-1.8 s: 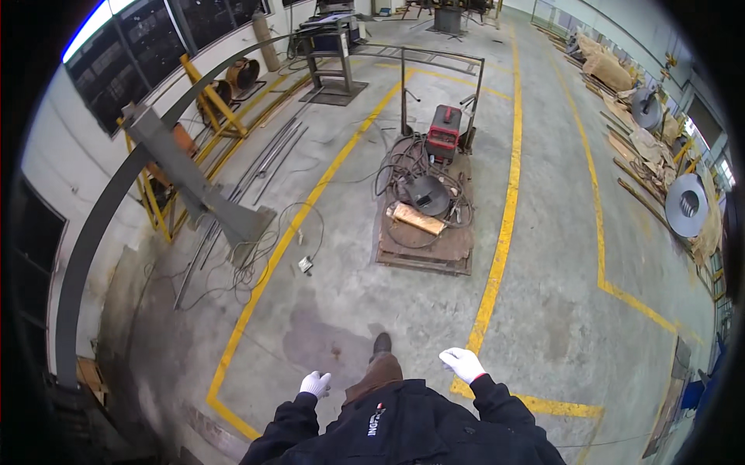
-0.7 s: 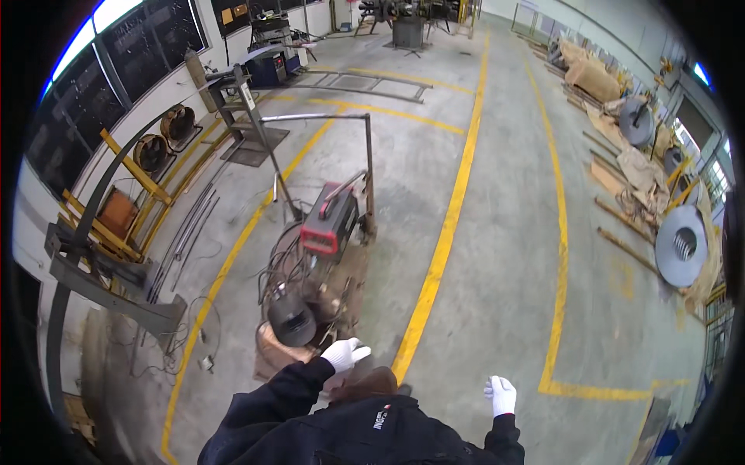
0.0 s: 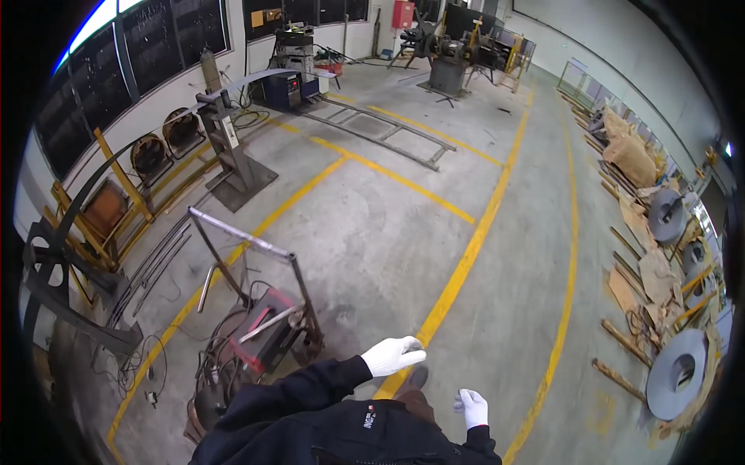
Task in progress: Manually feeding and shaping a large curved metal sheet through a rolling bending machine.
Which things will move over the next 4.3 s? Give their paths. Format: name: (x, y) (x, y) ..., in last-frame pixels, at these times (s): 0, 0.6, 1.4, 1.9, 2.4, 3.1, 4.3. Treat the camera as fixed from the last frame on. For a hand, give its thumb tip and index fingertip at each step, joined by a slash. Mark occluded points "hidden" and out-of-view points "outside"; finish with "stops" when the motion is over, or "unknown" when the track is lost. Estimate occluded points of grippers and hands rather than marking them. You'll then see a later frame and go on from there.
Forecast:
long curved grey metal sheet: (242, 81) (242, 81) (242, 81) (242, 81) (242, 81) (304, 64) (305, 62)
left hand: (422, 355)/(419, 347) (389, 181)/(385, 191) (354, 89)/(352, 95) (325, 74)/(326, 80) (310, 74)/(310, 82) (310, 60)/(311, 65) (310, 59)/(311, 63)
right hand: (464, 392)/(460, 393) (449, 176)/(447, 181) (394, 89)/(393, 93) (363, 66)/(362, 69) (342, 65)/(344, 67) (333, 60)/(334, 64) (325, 45)/(324, 45)

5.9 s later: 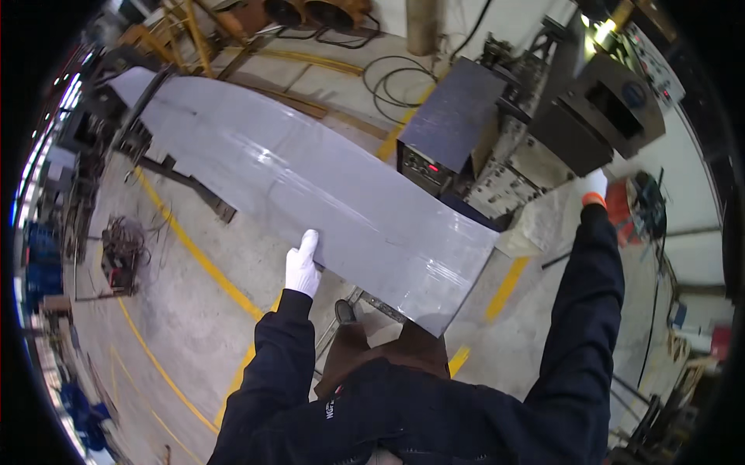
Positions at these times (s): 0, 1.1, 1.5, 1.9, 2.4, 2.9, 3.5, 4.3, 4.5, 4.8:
long curved grey metal sheet: (309, 186) (337, 180) (336, 191) (344, 191) (360, 195) (370, 218) (371, 232) (377, 236) (376, 234) (367, 235)
rail-mounted metalworking machine with blue power box: (541, 128) (567, 166) stops
left hand: (311, 231)/(322, 231) (323, 204)/(344, 218) (287, 93)/(289, 79) (297, 79)/(276, 88) (321, 83)/(297, 93) (321, 99)/(327, 95) (343, 103)/(319, 112) (361, 222)/(372, 183) (369, 224)/(377, 186) (354, 250)/(372, 197)
right hand: (580, 170)/(585, 159) (402, 295)/(401, 286) (415, 283)/(415, 274) (398, 269)/(401, 262) (427, 286)/(426, 281) (444, 312)/(433, 310) (449, 317)/(444, 314) (456, 329)/(451, 326) (456, 329)/(452, 326) (454, 324)/(444, 321)

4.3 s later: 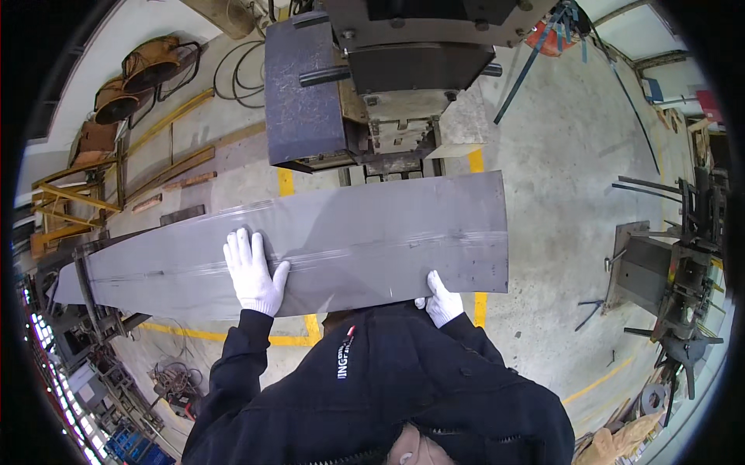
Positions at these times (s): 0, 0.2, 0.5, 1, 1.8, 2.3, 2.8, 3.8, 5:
rail-mounted metalworking machine with blue power box: (405, 72) (405, 72) (405, 72) (405, 72) (405, 72) (405, 72) (405, 72) (405, 69) (419, 120)
left hand: (280, 266)/(256, 234) (288, 259)/(264, 229) (294, 294)/(264, 250) (300, 294)/(297, 263) (319, 287)/(314, 264) (324, 289)/(319, 265) (332, 293)/(332, 269) (332, 285)/(332, 263) (331, 288)/(335, 264)
right hand: (431, 272)/(426, 273) (433, 271)/(428, 270) (426, 269)/(416, 273) (436, 269)/(423, 273) (448, 266)/(439, 273) (452, 271)/(441, 276) (513, 275)/(506, 280) (467, 69)/(471, 60) (513, 230)/(509, 235)

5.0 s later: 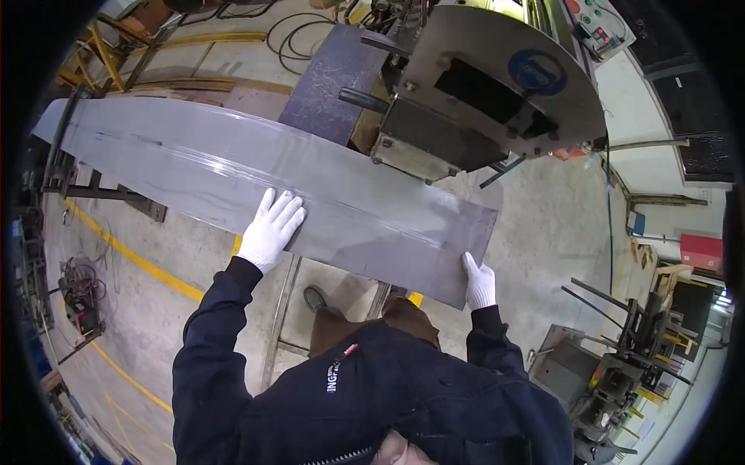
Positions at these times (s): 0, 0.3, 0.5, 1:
long curved grey metal sheet: (279, 186) (282, 178) (282, 183) (288, 171)
left hand: (284, 233)/(300, 210) (288, 230)/(305, 205) (289, 227)/(304, 201) (302, 219)/(315, 191)
right hand: (469, 255)/(462, 261) (475, 245)/(473, 264) (472, 246)/(472, 264) (478, 226)/(475, 238)

